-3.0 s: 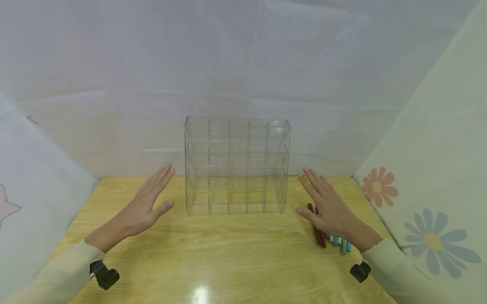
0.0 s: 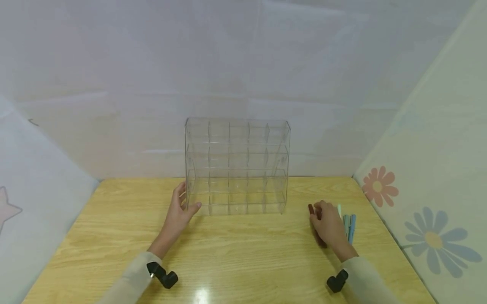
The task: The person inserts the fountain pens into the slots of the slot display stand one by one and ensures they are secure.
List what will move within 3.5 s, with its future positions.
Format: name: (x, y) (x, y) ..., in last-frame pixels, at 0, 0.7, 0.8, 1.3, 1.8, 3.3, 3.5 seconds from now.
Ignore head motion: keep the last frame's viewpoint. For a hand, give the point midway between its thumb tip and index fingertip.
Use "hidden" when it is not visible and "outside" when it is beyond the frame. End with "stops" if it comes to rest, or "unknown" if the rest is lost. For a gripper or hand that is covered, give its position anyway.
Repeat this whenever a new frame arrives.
dark red fountain pen: (315, 225) (314, 225) (314, 224) (312, 224) (309, 223) (296, 211) (294, 208)
right hand: (307, 210) (304, 210) (303, 210) (301, 208) (297, 208) (290, 194) (287, 192)

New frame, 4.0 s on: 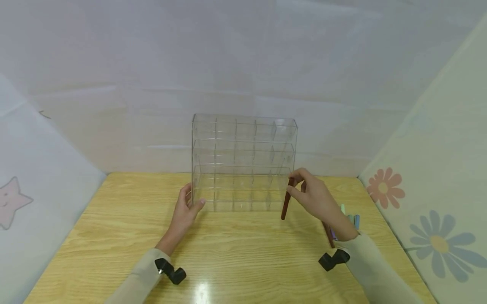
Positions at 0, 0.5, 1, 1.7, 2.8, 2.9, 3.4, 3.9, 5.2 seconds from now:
dark red fountain pen: (287, 199) (270, 191) (258, 187) (242, 186) (225, 191) (223, 193) (216, 198) (213, 199) (212, 199)
right hand: (281, 183) (267, 180) (256, 180) (242, 184) (223, 191) (222, 193) (215, 198) (212, 200) (212, 199)

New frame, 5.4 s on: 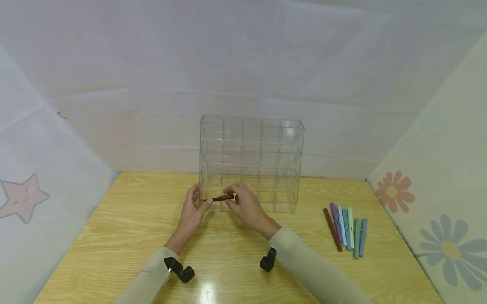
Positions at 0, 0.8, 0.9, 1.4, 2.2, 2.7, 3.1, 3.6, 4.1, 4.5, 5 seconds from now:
right hand: (218, 197) (220, 193) (220, 193) (220, 194) (231, 195) (242, 195) (249, 194) (261, 192) (275, 186) (285, 184) (298, 184)

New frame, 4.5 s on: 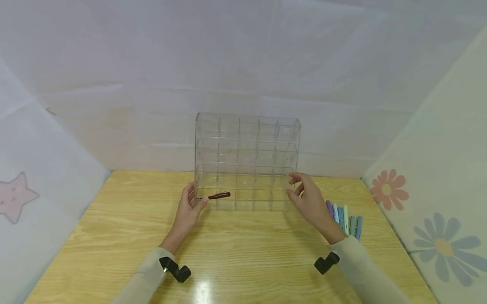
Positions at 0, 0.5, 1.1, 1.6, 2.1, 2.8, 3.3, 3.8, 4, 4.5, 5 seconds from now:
right hand: (282, 183) (295, 182) (309, 182) (313, 186) (316, 192) (320, 199) (319, 206) (318, 209) (318, 209) (312, 207) (311, 209)

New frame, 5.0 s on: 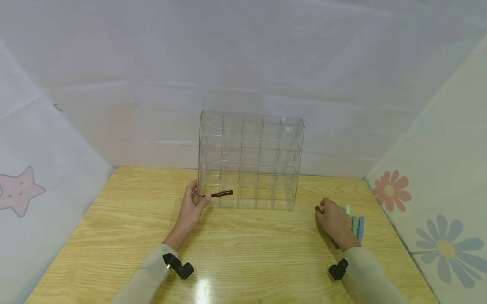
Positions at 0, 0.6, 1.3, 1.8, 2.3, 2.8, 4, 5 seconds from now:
dark red fountain pen: (327, 226) (328, 227) (324, 224) (323, 221) (322, 217) (318, 213) (304, 204) (295, 197)
right hand: (313, 208) (314, 208) (314, 205) (314, 201) (313, 198) (309, 192) (298, 185) (290, 180)

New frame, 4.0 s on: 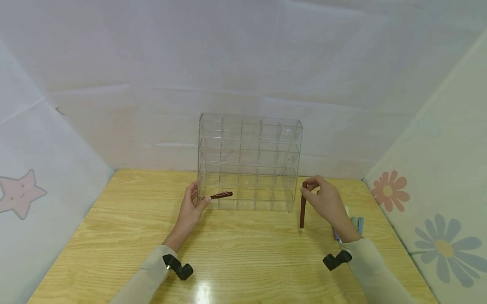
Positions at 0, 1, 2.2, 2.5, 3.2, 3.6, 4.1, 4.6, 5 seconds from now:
dark red fountain pen: (303, 205) (294, 198) (269, 188) (262, 187) (247, 181) (241, 181) (239, 185) (238, 190) (237, 191)
right hand: (297, 186) (289, 181) (262, 172) (256, 171) (242, 168) (236, 170) (234, 177) (234, 185) (234, 189)

